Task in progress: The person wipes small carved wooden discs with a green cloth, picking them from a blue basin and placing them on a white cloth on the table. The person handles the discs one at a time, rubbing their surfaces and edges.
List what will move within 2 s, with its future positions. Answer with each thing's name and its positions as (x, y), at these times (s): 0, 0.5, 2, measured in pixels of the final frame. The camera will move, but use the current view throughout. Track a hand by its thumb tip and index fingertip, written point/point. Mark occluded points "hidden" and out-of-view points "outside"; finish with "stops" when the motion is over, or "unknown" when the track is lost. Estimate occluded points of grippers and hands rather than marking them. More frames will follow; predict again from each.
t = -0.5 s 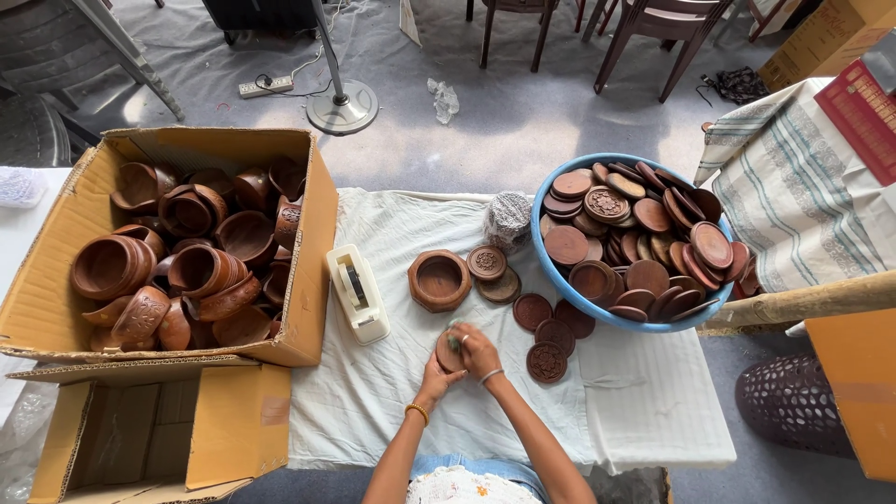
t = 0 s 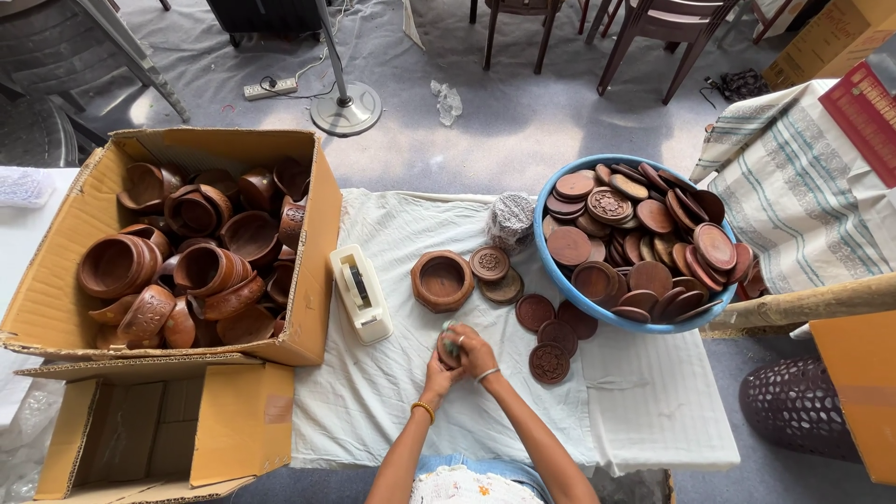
round wooden disc: (448, 351) (443, 358) (463, 341)
right hand: (460, 346)/(444, 333) (443, 355)/(431, 346) (454, 366)/(436, 355)

